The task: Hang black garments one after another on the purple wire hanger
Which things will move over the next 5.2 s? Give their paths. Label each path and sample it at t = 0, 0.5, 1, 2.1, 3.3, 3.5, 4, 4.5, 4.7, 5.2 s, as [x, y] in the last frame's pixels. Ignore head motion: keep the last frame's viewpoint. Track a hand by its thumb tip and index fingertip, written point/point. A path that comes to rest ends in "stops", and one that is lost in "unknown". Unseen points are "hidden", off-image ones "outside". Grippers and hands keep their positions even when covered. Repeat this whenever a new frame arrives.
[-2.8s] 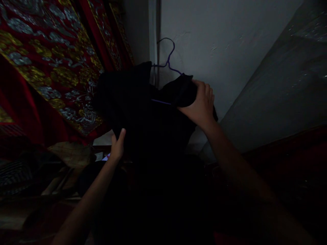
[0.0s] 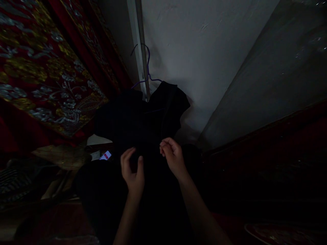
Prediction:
black zippered garment: [148, 146] [154, 143] [152, 143] [155, 145] [152, 143] [153, 143] [152, 142] [152, 144] [151, 144] [146, 138]
left hand: [138, 158]/[126, 152] [155, 144]/[157, 141] [151, 131]/[150, 123] [154, 144]/[157, 143] [156, 144]/[146, 139] [153, 145]/[147, 141] [149, 100]/[149, 98] [148, 100]/[146, 105] [146, 96]/[144, 102] [94, 127]/[96, 124]
right hand: [161, 142]/[161, 147] [160, 145]/[158, 149] [157, 146]/[156, 151] [157, 143]/[158, 146] [153, 121]/[155, 127] [152, 94]/[153, 99] [150, 94]/[155, 102] [146, 100]/[154, 108] [147, 112]/[151, 116] [145, 145]/[149, 148]

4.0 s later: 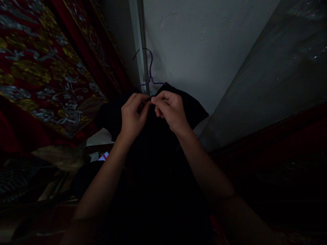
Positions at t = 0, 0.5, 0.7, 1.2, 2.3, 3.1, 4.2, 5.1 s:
black zippered garment: [152, 143] [152, 145] [151, 145] [146, 139] [153, 179] [161, 158] [156, 151] [160, 146]
left hand: [149, 103]/[150, 100] [149, 102]/[147, 107] [147, 99]/[145, 104] [94, 128]/[97, 124] [145, 144]/[146, 145] [146, 146]/[144, 150] unknown
right hand: [151, 97]/[155, 104] [147, 103]/[155, 110] [147, 113]/[151, 118] [144, 146]/[149, 150] [145, 152]/[145, 148] [162, 110]/[159, 106] [169, 114]/[170, 119] [192, 106]/[197, 92]

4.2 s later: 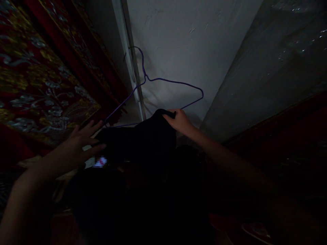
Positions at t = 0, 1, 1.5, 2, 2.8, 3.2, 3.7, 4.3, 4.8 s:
black zippered garment: [151, 153] [153, 149] [155, 142] [151, 139] [128, 175] [132, 140] [148, 153] [134, 149] [134, 147]
purple wire hanger: [147, 88] [141, 89] [138, 88] [140, 77] [106, 134] [116, 83] [140, 90] [135, 90] [135, 90]
right hand: [162, 115]/[164, 120] [184, 106]/[189, 91] unknown

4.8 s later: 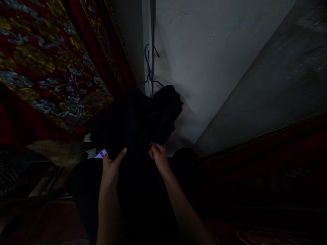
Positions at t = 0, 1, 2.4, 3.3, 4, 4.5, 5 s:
black zippered garment: [141, 143] [152, 143] [149, 146] [163, 175] [152, 165] [160, 158] [164, 148]
left hand: [125, 148]/[118, 145] [150, 150]/[149, 153] unknown
right hand: [150, 142]/[151, 154] [152, 98]/[151, 105] [148, 151]/[148, 161] [156, 139]/[155, 137] [162, 114]/[169, 122] [168, 119]/[169, 124] [194, 115]/[203, 93]

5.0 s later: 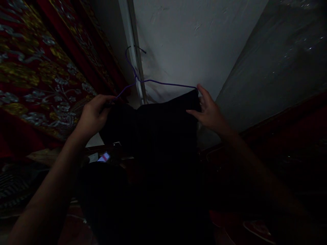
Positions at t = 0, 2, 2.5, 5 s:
black zippered garment: [158, 146] [157, 145] [154, 140] [142, 173]
purple wire hanger: [141, 87] [136, 88] [127, 82] [121, 135]
left hand: [110, 108]/[116, 99] [108, 101]/[110, 101] [107, 87]/[110, 84] [122, 111]/[132, 114]
right hand: [185, 111]/[192, 87] [197, 80]/[174, 98] [175, 85]/[169, 68] [174, 117]/[175, 121]

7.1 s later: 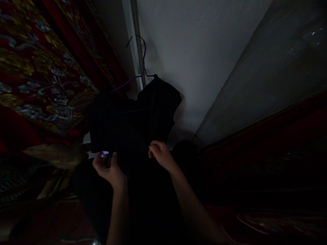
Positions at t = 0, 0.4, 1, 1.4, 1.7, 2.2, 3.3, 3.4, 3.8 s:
black zippered garment: [143, 143] [150, 145] [153, 139] [144, 140] [142, 142] [141, 140] [141, 139] [141, 138] [143, 138]
left hand: [118, 151]/[106, 150] [148, 148]/[148, 146] [146, 148]/[147, 148] [146, 145]/[147, 145] [146, 148]/[148, 148] [132, 117]/[132, 110] [138, 109]/[127, 100] [138, 109]/[124, 100] [141, 108]/[132, 101]
right hand: [149, 147]/[149, 152] [146, 150]/[146, 155] [145, 122]/[143, 128] [137, 86]/[135, 95] [136, 98]/[135, 105] [139, 100]/[139, 108] [138, 103]/[136, 112] [137, 105]/[135, 114] [136, 89]/[135, 97]

